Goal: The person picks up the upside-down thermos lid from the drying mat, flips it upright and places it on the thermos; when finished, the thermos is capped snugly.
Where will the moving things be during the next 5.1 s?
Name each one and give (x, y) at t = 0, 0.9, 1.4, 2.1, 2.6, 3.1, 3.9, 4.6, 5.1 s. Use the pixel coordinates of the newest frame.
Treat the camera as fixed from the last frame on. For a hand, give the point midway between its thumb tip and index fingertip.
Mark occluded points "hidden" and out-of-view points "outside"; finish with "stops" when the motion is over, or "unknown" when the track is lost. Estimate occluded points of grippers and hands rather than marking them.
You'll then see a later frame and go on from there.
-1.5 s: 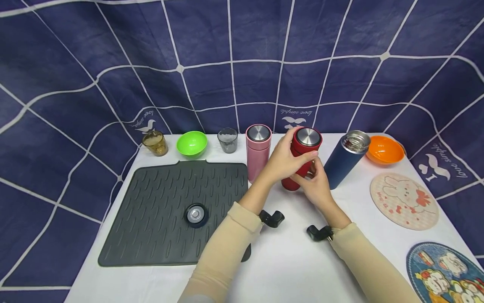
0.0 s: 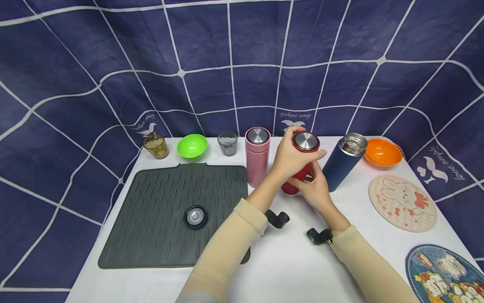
left hand: (315, 140) (313, 139) (314, 140) (313, 141) (310, 136) (316, 195) (197, 205) (194, 214) (195, 214)
right hand: (294, 167) (294, 168) (294, 168) (293, 168) (295, 169) (302, 171) (356, 179) (341, 166) (343, 171)

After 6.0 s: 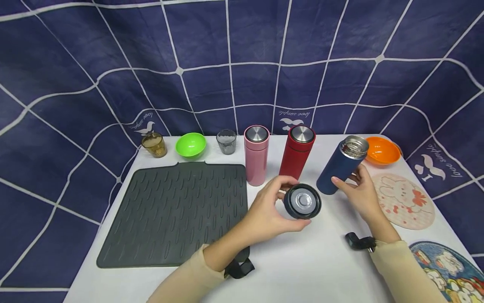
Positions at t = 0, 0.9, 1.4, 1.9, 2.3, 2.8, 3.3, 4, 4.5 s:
dark blue thermos lid: (302, 201) (357, 153) (361, 142) (361, 142) (357, 143) stops
left hand: (303, 204) (364, 148) (366, 137) (369, 138) (364, 140) (363, 140) (355, 141) (360, 141) (355, 141)

